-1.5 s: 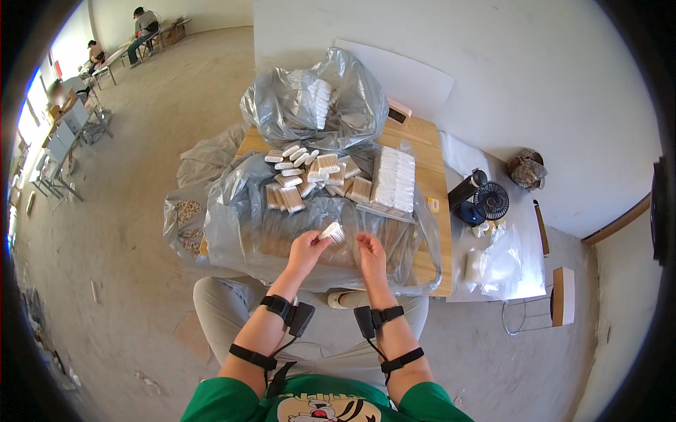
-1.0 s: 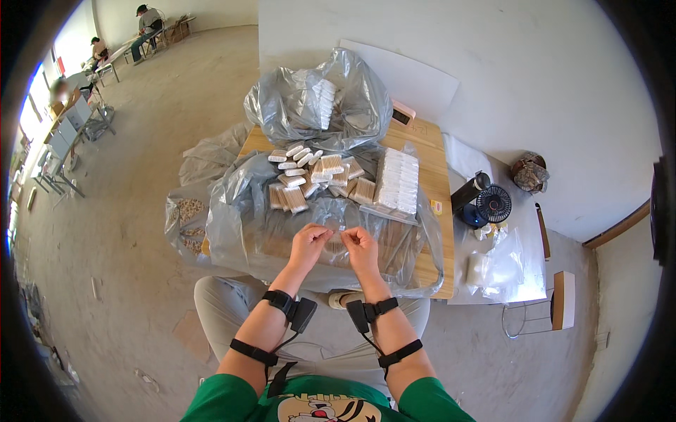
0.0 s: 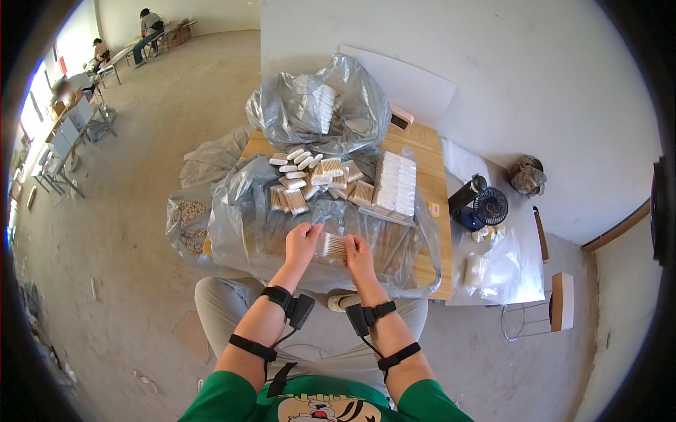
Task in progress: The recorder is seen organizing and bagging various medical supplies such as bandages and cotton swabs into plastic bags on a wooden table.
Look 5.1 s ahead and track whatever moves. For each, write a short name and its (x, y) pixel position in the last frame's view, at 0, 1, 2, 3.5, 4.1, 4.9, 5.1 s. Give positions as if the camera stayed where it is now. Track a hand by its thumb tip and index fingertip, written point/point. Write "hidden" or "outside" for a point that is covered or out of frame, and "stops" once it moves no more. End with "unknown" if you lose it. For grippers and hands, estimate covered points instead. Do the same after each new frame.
bundle of wooden cotton swabs: (335, 247) (356, 231) stops
small clear plastic bag: (324, 245) (289, 239) (320, 253) hidden (427, 272) stops
small yellow label card: hidden (312, 245) (435, 251) (443, 252) stops
bundle of wooden cotton swabs: hidden hidden hidden hidden (290, 202) (323, 241) (323, 249)
small clear plastic bag: hidden hidden hidden hidden (290, 202) (323, 241) (322, 245)
left hand: (318, 225)/(310, 236) (272, 220)/(272, 233) (311, 230)/(313, 241) (353, 289)/(350, 286) (292, 213)/(292, 208) (312, 252)/(312, 248) (317, 248)/(314, 247)
right hand: (348, 236)/(345, 242) (317, 244)/(323, 236) (437, 255)/(438, 253) (415, 267)/(426, 253) (422, 274)/(427, 265) (335, 231)/(334, 232) (332, 244)/(333, 242)

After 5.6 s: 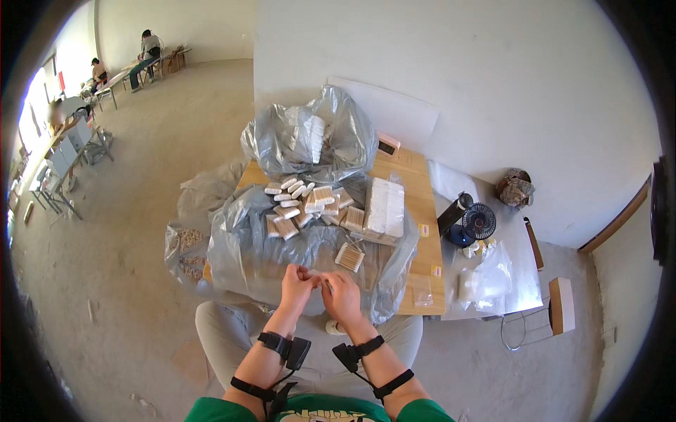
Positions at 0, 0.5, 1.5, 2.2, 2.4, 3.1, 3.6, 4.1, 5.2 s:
bundle of wooden cotton swabs: (317, 281) (321, 285) (330, 271) (326, 280) (323, 276) (344, 263) stops
small clear plastic bag: (316, 276) (321, 282) (332, 272) (326, 275) (321, 270) (309, 266) (288, 255) (283, 265) (316, 278)
small yellow label card: hidden hidden hidden hidden hidden (315, 267) (308, 268) (329, 271) (432, 270)
left hand: (317, 275)/(307, 270) (323, 282)/(313, 274) (317, 271)/(312, 268) (319, 265)/(314, 268) (308, 258)/(306, 262) (293, 254)/(289, 261) (278, 245)/(272, 248) (268, 255)/(265, 261) (307, 261)/(305, 269)
right hand: (327, 284)/(326, 275) (330, 285)/(328, 277) (340, 277)/(338, 270) (333, 260)/(332, 262) (341, 262)/(334, 264) (358, 253)/(355, 261) (321, 272)/(328, 263) (333, 268)/(331, 264) (437, 269)/(439, 268)

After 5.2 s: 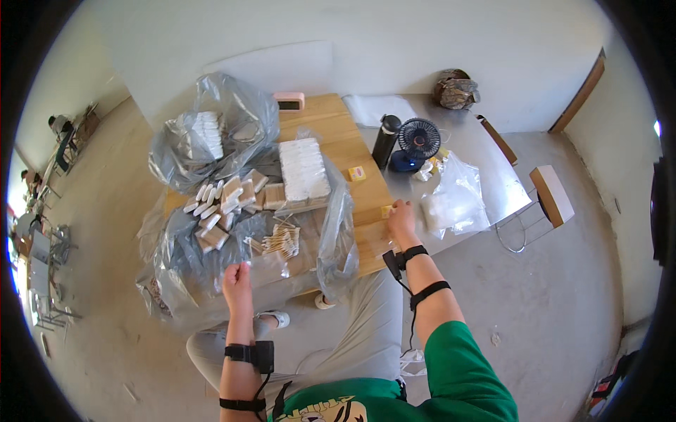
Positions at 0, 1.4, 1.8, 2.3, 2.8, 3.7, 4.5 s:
small clear plastic bag: (266, 272) hidden hidden hidden (381, 238) stops
left hand: (245, 263)/(247, 270) (245, 273)/(228, 259) (247, 270)/(230, 258) (251, 265)/(233, 252) (254, 266)/(237, 251) (262, 269)/(240, 251) (260, 273)/(238, 252)
right hand: (393, 209)/(395, 207) (366, 242)/(371, 222) (371, 239)/(375, 219) (362, 219)/(368, 200) (322, 258)/(326, 235) (321, 260)/(328, 236) (317, 264)/(324, 238)

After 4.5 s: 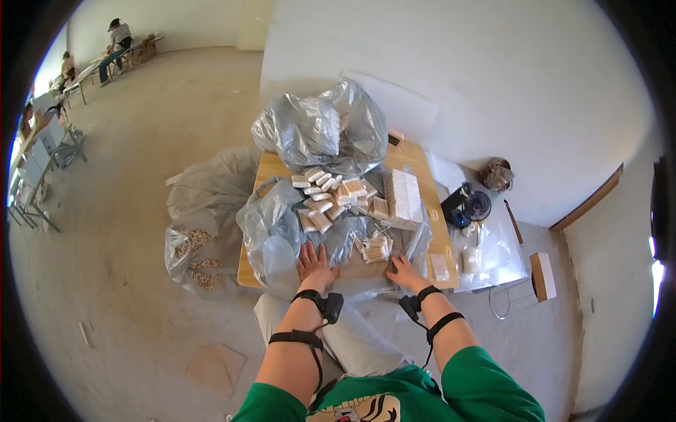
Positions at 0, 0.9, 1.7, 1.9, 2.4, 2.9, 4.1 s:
bundle of wooden cotton swabs: hidden hidden (338, 244) (343, 249) (351, 261) (348, 259) (342, 256)
small clear plastic bag: hidden hidden (339, 243) (343, 248) (351, 258) (348, 256) (341, 253)
left hand: (337, 268)/(320, 243) (334, 274)/(317, 249) (324, 237)/(333, 248) (332, 244)/(338, 252) (349, 256)/(347, 262) (348, 264)/(343, 267) (345, 256)/(336, 254)
right hand: (386, 274)/(394, 256) (339, 242)/(340, 229) (350, 246)/(349, 238) (359, 251)/(355, 240) (355, 261)/(353, 250) (357, 257)/(357, 249) (348, 245)/(349, 248)

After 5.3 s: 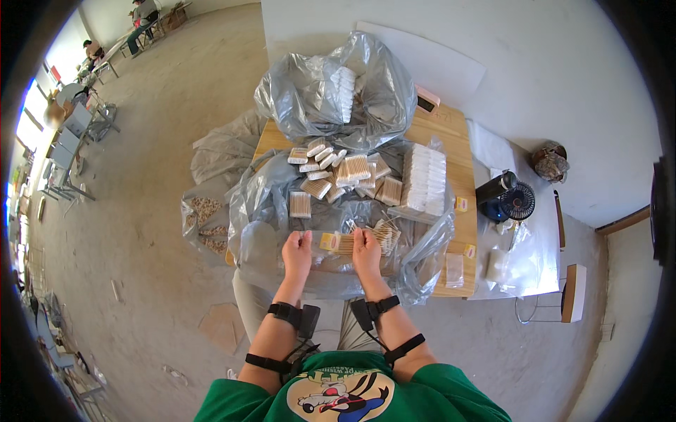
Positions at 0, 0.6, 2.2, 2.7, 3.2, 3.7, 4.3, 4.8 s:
bundle of wooden cotton swabs: (346, 244) (354, 231) stops
small clear plastic bag: (323, 242) (317, 240) (455, 269) stops
small yellow label card: (330, 242) (329, 239) (470, 251) stops
bundle of wooden cotton swabs: (300, 205) (300, 205) (300, 205) (300, 205) (298, 204) (348, 242) (335, 251) (342, 256)
small clear plastic bag: (300, 205) (300, 205) (300, 205) (300, 205) (298, 204) (348, 242) (334, 247) (342, 252)
left hand: (311, 233)/(304, 244) (303, 231)/(304, 233) (332, 232)/(334, 235) (300, 216)/(291, 205) (304, 211)/(292, 203) (331, 236)/(337, 240) (334, 247)/(326, 241) (342, 253)/(333, 243)
right hand: (356, 231)/(356, 235) (336, 234)/(335, 234) (459, 274)/(465, 274) (441, 269)/(453, 254) (449, 262)/(460, 250) (361, 236)/(359, 234) (342, 256)/(340, 253) (351, 259)/(351, 253)

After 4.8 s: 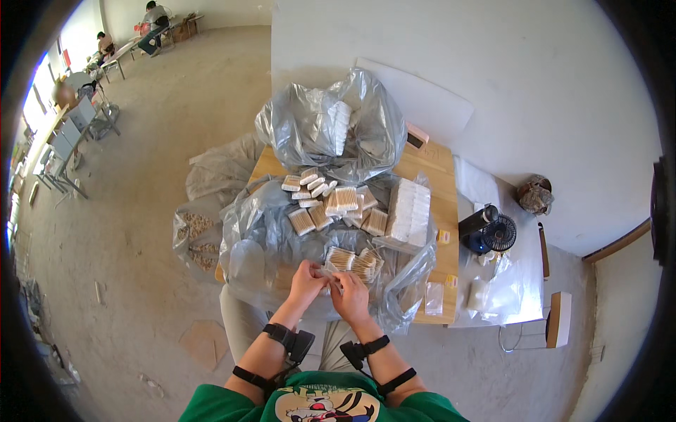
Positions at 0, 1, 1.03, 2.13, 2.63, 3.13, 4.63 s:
bundle of wooden cotton swabs: (327, 280) (327, 272) (327, 272) (322, 274) (325, 271) (335, 264) (326, 246)
small clear plastic bag: (327, 275) (326, 271) (326, 271) (321, 268) (317, 269) (311, 265) (295, 270)
small yellow label card: hidden hidden hidden hidden (322, 270) (320, 266) (451, 282)
left hand: (327, 277)/(319, 267) (327, 279)/(322, 264) (327, 280)/(323, 265) (317, 262)/(313, 262) (309, 252)/(306, 263) (301, 250)/(293, 261) (273, 247)/(271, 261)
right hand: (336, 283)/(336, 277) (339, 271)/(339, 266) (338, 272)/(338, 267) (327, 258)/(326, 258) (336, 260)/(335, 263) (345, 250)/(343, 259) (450, 282)/(453, 283)

